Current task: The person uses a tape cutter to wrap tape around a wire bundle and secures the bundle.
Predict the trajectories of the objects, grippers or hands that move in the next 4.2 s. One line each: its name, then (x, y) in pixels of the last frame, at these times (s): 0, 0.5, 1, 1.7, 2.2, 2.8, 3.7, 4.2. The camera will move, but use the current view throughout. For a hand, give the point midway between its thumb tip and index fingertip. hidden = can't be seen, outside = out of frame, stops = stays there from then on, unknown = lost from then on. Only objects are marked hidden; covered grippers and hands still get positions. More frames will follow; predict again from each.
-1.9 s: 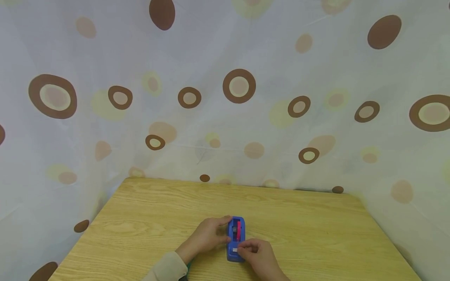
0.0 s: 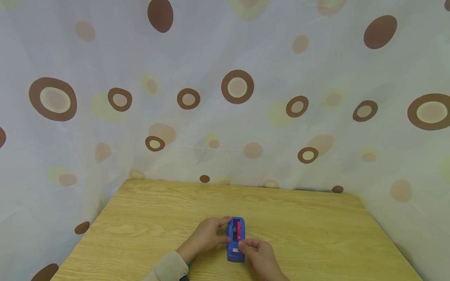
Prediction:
right hand: (243, 238) (243, 240) (243, 241) (243, 243) (244, 243) (243, 246) (243, 252) (243, 254)

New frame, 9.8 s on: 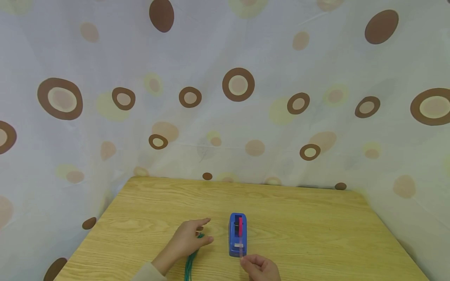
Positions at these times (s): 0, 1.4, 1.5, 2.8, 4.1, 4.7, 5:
left hand: (218, 225) (208, 229) (208, 229) (203, 237) (203, 241) (204, 245) (203, 245)

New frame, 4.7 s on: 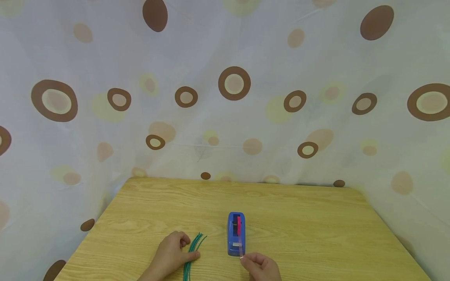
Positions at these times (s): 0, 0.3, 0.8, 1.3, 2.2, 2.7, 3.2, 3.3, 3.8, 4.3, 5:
green wire bundle: (188, 262) (188, 262) (187, 262) (185, 262) (182, 261) (180, 264) (179, 262) (179, 260) (178, 259) (180, 249) (182, 242)
left hand: (202, 244) (201, 245) (198, 248) (197, 249) (195, 251) (195, 252) (194, 249) (195, 248) (195, 244) (198, 238) (200, 238)

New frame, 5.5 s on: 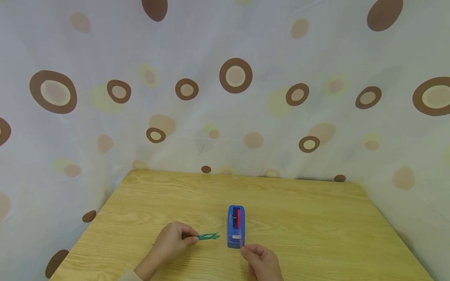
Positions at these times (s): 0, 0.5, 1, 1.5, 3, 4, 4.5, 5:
green wire bundle: (187, 237) (192, 241) (199, 242) (206, 242) (221, 237) (227, 238) stops
left hand: (205, 236) (210, 238) (217, 239) (223, 239) (238, 236) (244, 237) stops

